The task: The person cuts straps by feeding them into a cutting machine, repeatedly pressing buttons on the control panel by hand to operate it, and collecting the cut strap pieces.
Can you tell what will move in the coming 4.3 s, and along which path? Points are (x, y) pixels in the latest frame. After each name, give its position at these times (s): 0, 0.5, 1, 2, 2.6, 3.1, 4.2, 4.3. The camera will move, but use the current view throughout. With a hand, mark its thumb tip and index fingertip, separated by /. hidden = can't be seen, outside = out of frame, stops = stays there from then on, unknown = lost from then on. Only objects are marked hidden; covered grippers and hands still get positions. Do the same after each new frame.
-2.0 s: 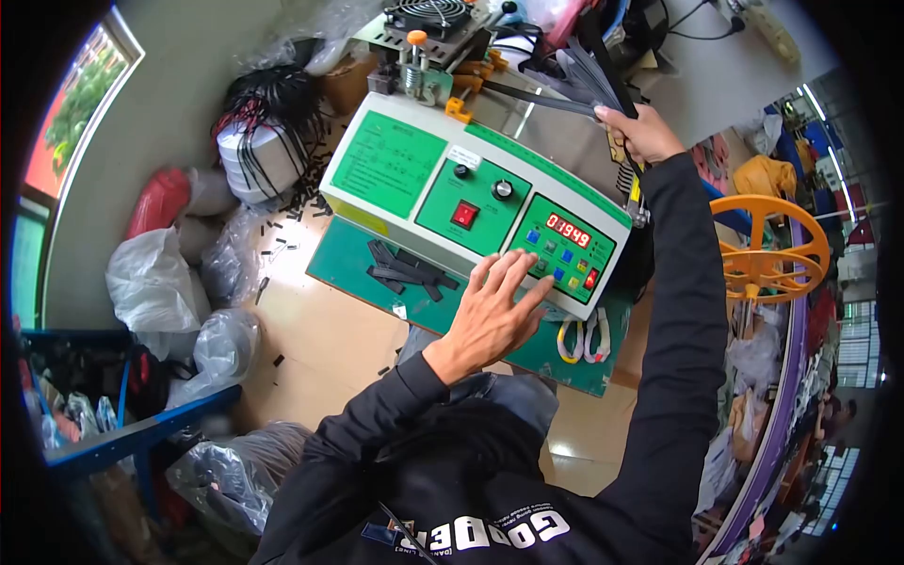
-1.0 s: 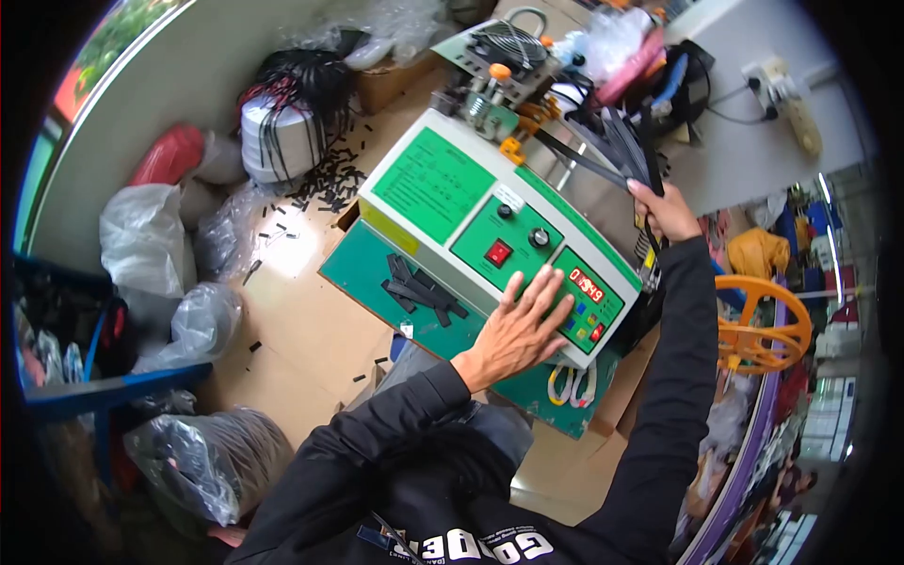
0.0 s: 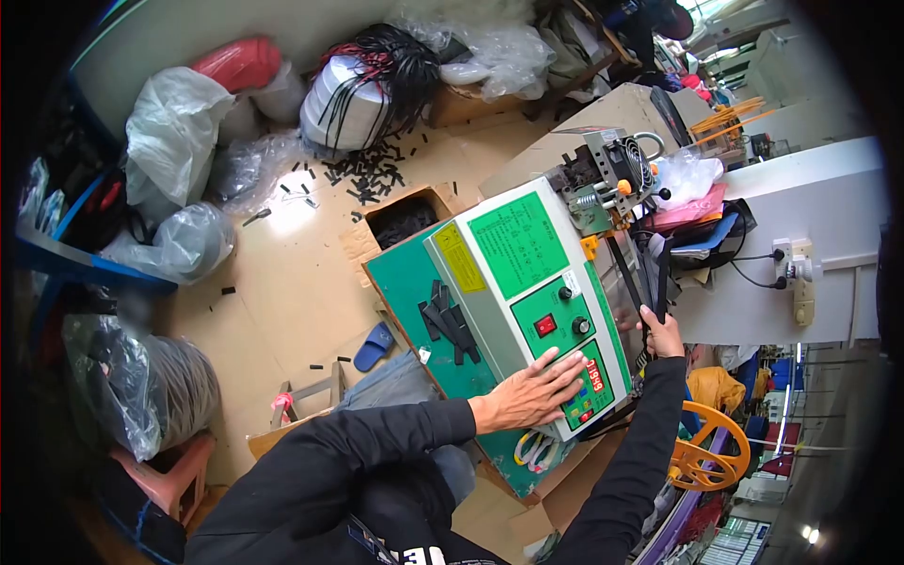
bundle of black straps: (655, 280) (657, 278) (667, 283) (697, 468) (610, 470) (574, 459) stops
long black strap: (624, 273) (625, 276) (626, 283) (629, 294) stops
right hand: (647, 309)/(643, 318) (649, 307)/(645, 324) (657, 315)/(652, 324) (673, 471)/(664, 468) (590, 472)/(589, 475) (559, 465)/(567, 468) (557, 467)/(560, 470) (557, 467)/(559, 470)

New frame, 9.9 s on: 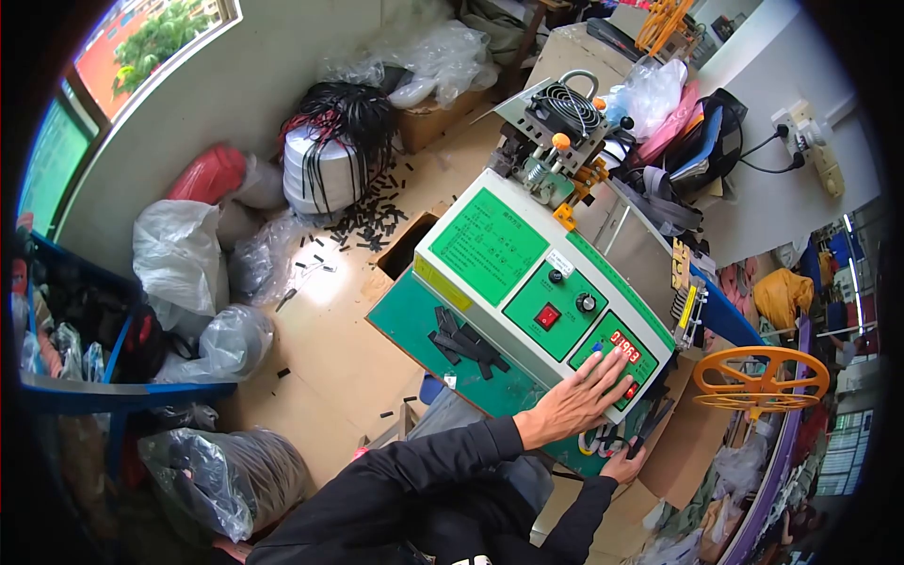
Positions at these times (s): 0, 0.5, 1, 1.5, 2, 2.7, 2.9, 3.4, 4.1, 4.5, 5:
bundle of black straps: (644, 435) (645, 433) (653, 447) (738, 444) (683, 420) (730, 253) (720, 226) (690, 232) (670, 205) (668, 208) (659, 200)
long black strap: hidden hidden hidden hidden hidden hidden (674, 211) (639, 228) (626, 220) (625, 222) (619, 219)
left hand: (601, 424)/(632, 374) (603, 423)/(632, 371) (600, 422)/(634, 378) (627, 442)/(652, 407) (666, 410)/(668, 411) (596, 364)/(605, 359) (576, 389)/(584, 389) (532, 405)/(542, 406) (562, 428)/(578, 412) (598, 400)/(620, 370) (601, 395)/(612, 359)
right hand: (632, 442)/(638, 443) (632, 442)/(637, 442) (645, 451)/(646, 453) (724, 465)/(711, 467) (679, 450)/(672, 461) (731, 272)/(728, 296) (716, 241)/(717, 270) (688, 260)/(693, 278) (668, 229)/(665, 239) (661, 227)/(661, 237) (664, 224)/(671, 242)

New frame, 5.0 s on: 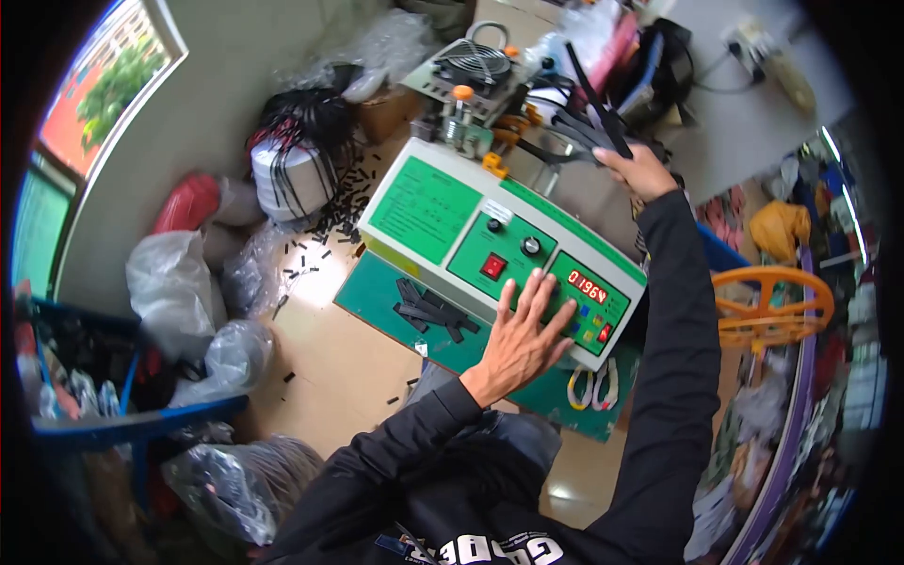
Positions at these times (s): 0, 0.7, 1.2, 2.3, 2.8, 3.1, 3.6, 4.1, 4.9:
bundle of black straps: (590, 129) (581, 134) (575, 137) hidden (572, 141) (568, 142) (565, 144) stops

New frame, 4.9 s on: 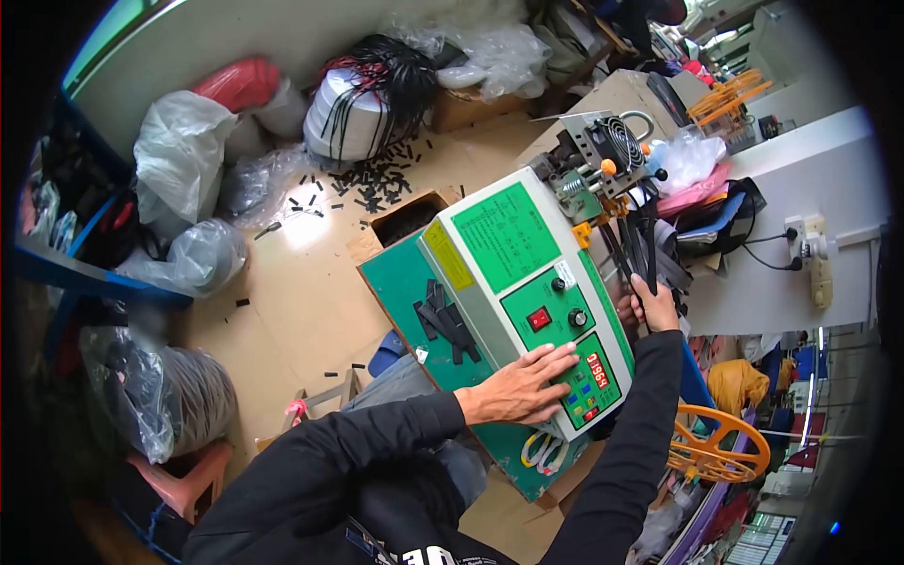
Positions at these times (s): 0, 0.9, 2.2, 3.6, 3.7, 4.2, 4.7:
bundle of black straps: (640, 254) (643, 260) (634, 483) (570, 457) stops
long black strap: (616, 251) (617, 253) (624, 285) stops
left hand: (555, 404)/(565, 387) (553, 407)/(566, 387) (543, 433)/(582, 415) (565, 433)/(603, 405) unknown
right hand: (638, 277)/(633, 296) (642, 287)/(636, 302) (621, 480)/(612, 479) (549, 466)/(569, 463) stops

